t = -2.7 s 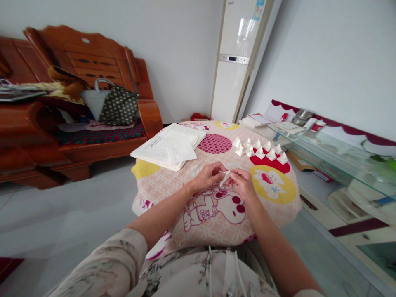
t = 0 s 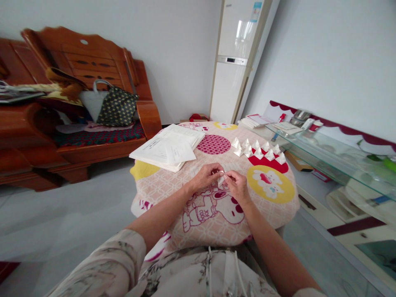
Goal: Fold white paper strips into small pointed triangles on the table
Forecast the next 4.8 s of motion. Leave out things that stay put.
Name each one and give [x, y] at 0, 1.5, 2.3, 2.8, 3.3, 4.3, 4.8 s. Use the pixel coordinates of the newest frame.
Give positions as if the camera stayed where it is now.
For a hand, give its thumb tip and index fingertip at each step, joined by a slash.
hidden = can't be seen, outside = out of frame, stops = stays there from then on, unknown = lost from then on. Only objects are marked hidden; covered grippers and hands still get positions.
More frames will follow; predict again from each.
right hand: [225, 176]/[223, 179] [233, 168]/[225, 176] [229, 172]/[227, 176] [233, 171]/[231, 175] [230, 172]/[228, 178] [226, 175]/[226, 174] [227, 175]/[228, 179]

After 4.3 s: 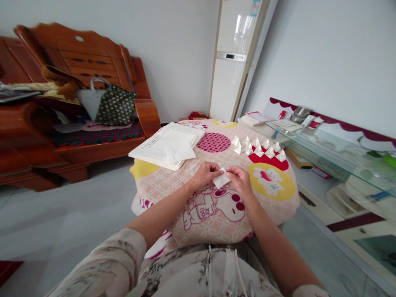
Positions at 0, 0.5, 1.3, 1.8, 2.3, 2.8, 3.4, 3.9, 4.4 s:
left hand: [225, 172]/[219, 176] [227, 174]/[222, 178] [225, 174]/[220, 177] [224, 171]/[218, 174] [225, 172]/[216, 178] [229, 180]/[224, 182] [228, 177]/[221, 181] [222, 169]/[217, 172] [223, 173]/[218, 176]

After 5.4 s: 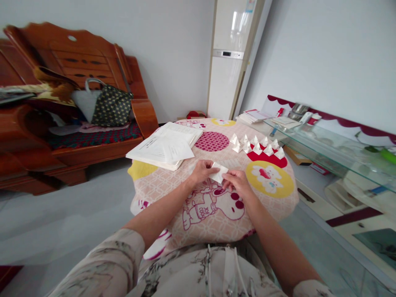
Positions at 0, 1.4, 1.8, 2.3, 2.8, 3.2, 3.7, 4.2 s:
left hand: [220, 170]/[215, 173] [218, 174]/[216, 178] [221, 175]/[217, 179] [214, 177]/[214, 177] [214, 182]/[223, 184] [218, 184]/[222, 183] [218, 180]/[219, 183] [216, 176]/[217, 177]
right hand: [222, 175]/[223, 180] [229, 168]/[229, 173] [226, 171]/[227, 174] [226, 174]/[225, 175] [230, 182]/[222, 181] [224, 183]/[222, 186] [227, 181]/[223, 184] [228, 179]/[227, 182]

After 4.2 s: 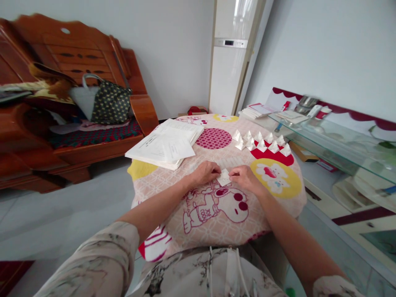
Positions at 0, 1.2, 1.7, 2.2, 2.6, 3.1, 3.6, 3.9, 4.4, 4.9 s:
left hand: [218, 175]/[219, 176] [223, 178]/[220, 181] [218, 175]/[215, 177] [218, 175]/[213, 177] [218, 174]/[219, 175] [223, 182]/[229, 182] [223, 183]/[230, 181] [222, 181]/[231, 180] [217, 178]/[228, 178] [211, 171]/[214, 173]

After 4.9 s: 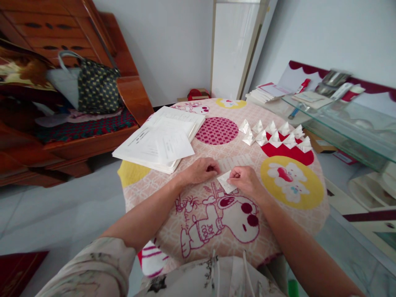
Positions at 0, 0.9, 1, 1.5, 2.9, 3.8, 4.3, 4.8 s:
small folded white paper: [227, 182] [226, 182] [227, 182] [228, 181] [232, 183] [232, 165] [234, 167] [226, 179]
left hand: [215, 173]/[218, 174] [219, 174]/[223, 168] [222, 176]/[227, 164] [217, 178]/[228, 164] [231, 178]/[238, 175] [227, 164]/[225, 165] [224, 169]/[227, 168] [217, 176]/[223, 180]
right hand: [229, 180]/[231, 181] [226, 178]/[230, 181] [226, 178]/[230, 181] [230, 179]/[230, 180] [245, 179]/[246, 179] [239, 170]/[237, 168] [240, 171]/[237, 173] [234, 184]/[227, 187]

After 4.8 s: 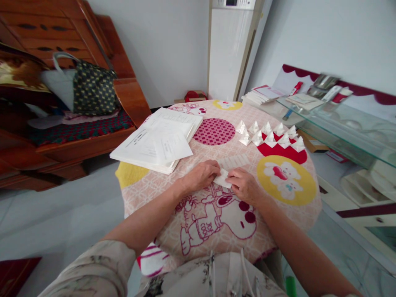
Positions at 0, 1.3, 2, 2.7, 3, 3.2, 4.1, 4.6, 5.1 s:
left hand: [214, 175]/[221, 180] [218, 177]/[216, 179] [217, 176]/[215, 180] [216, 177]/[219, 174] [220, 179]/[228, 182] [221, 180]/[229, 183] [216, 177]/[226, 178] stops
right hand: [232, 183]/[225, 186] [234, 175]/[237, 181] [234, 174]/[234, 178] [233, 174]/[234, 177] [235, 172]/[235, 177] [235, 172]/[235, 176] [227, 176]/[225, 174] [220, 179]/[223, 175] [217, 179]/[221, 175]

